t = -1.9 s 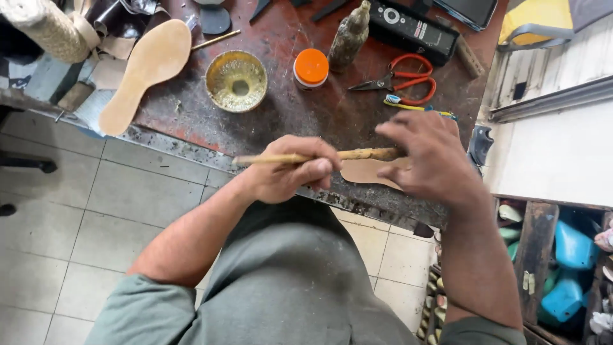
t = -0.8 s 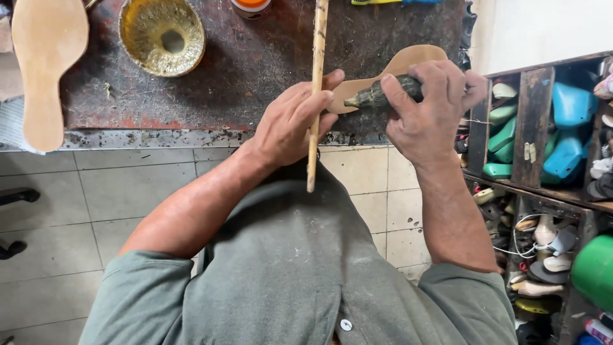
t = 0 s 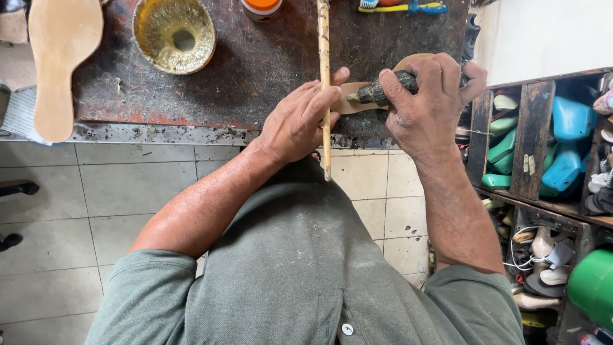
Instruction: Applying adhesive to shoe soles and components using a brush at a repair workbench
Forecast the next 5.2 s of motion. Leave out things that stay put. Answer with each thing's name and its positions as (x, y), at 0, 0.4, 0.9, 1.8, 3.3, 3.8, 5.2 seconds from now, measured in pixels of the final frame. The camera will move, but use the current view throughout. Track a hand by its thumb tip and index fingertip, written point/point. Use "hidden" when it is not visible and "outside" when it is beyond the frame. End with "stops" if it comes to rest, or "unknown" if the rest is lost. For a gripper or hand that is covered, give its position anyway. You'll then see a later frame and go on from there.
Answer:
long wooden-handled glue brush: (325, 67) (322, 72) (322, 73) (323, 69) (232, 134) (607, 143) (512, 48)
glue-crusted squeeze bottle: (395, 86) (402, 87) (411, 87) (479, 80) outside hidden hidden
tan shoe sole: (385, 88) (387, 88) (390, 88) (392, 91) (399, 93) (399, 93) (387, 93)
left hand: (331, 108)/(337, 94) (330, 112)/(334, 95) (331, 112)/(335, 94) (333, 109)/(335, 93) (271, 220)/(244, 203) (349, 126)/(375, 70) (335, 118)/(347, 71)
right hand: (410, 81)/(385, 78) (428, 91)/(395, 78) (431, 89)/(404, 78) (493, 101)/(478, 75) (333, 3)/outside (522, 86)/(527, 82) (435, 56)/(451, 58)

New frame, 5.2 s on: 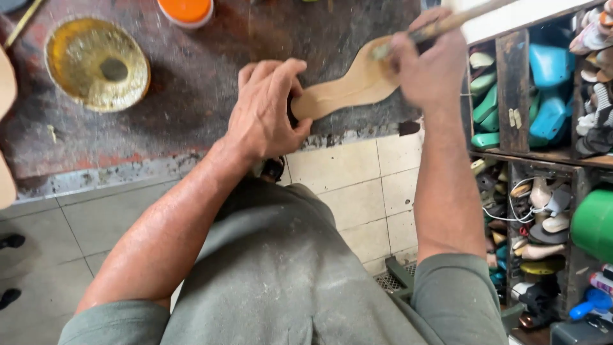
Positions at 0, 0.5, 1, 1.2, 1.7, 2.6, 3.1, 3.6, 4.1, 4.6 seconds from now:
long wooden-handled glue brush: (474, 13) (495, 40) (494, 105) (514, 109) (507, 95) (524, 86) (509, 47) (535, 73) (496, 58) (507, 37)
right hand: (395, 36)/(412, 35) (402, 67)/(409, 58) (404, 89)/(416, 92) (419, 84)/(433, 91) (409, 76)/(421, 83) (432, 69)/(447, 66) (413, 42)/(428, 43) (436, 52)/(444, 56) (400, 56)/(411, 58) (403, 45)/(418, 43)

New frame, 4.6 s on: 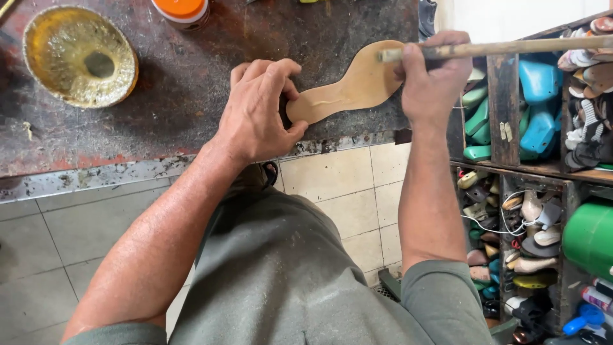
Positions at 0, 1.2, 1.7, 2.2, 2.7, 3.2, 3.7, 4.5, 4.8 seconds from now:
long wooden-handled glue brush: (508, 47) (521, 65) (488, 55) (475, 141) (525, 74) (455, 125) (443, 121) (422, 98) (417, 99)
left hand: (299, 125)/(297, 73) (299, 124)/(299, 75) (300, 126)/(299, 76) (298, 125)/(298, 74) (298, 124)/(296, 75) (301, 125)/(297, 73) (300, 121)/(294, 70) (264, 112)/(250, 62) (255, 102)/(243, 56)
right hand: (403, 53)/(418, 51) (417, 62)/(432, 61) (388, 68)/(401, 62) (370, 107)/(382, 109) (430, 68)/(444, 66) (353, 108)/(369, 110) (341, 94)/(359, 98) (327, 100)/(342, 101) (320, 98)/(335, 100)

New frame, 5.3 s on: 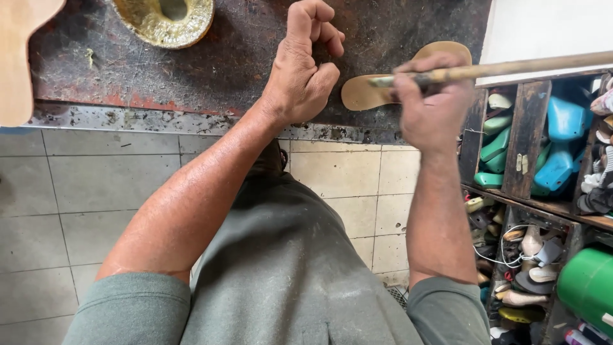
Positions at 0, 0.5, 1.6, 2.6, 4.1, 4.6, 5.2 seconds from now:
long wooden-handled glue brush: (498, 68) (485, 88) (511, 128) (473, 85) (564, 155) (583, 122) (581, 37)
tan shoe sole: (407, 80) (407, 80) (413, 78) (406, 78) (422, 78) (423, 67) (411, 55)
left hand: (323, 72)/(330, 25) (325, 76)/(338, 31) (341, 105)/(367, 57) (323, 75)/(329, 22) (351, 104)/(365, 56) (350, 103)/(360, 55) (349, 98)/(356, 63)
right hand: (399, 80)/(413, 76) (378, 106)/(391, 99) (408, 95)/(419, 100) (372, 104)/(389, 97) (478, 99)/(489, 109) (481, 51)/(486, 60) (452, 28)/(472, 34)

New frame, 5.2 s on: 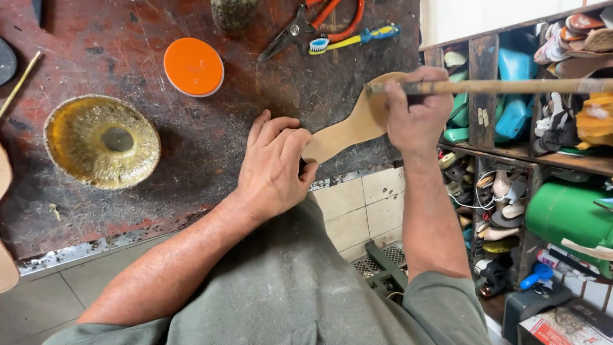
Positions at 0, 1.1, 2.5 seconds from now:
long wooden-handled glue brush: (498, 86) (511, 190) (479, 164)
tan shoe sole: (356, 125) (379, 132) (296, 269)
left hand: (310, 161)/(309, 139) (316, 168)/(306, 130) (279, 267)/(271, 231)
right hand: (388, 81)/(407, 83) (420, 122)/(430, 132) (438, 164)/(446, 171)

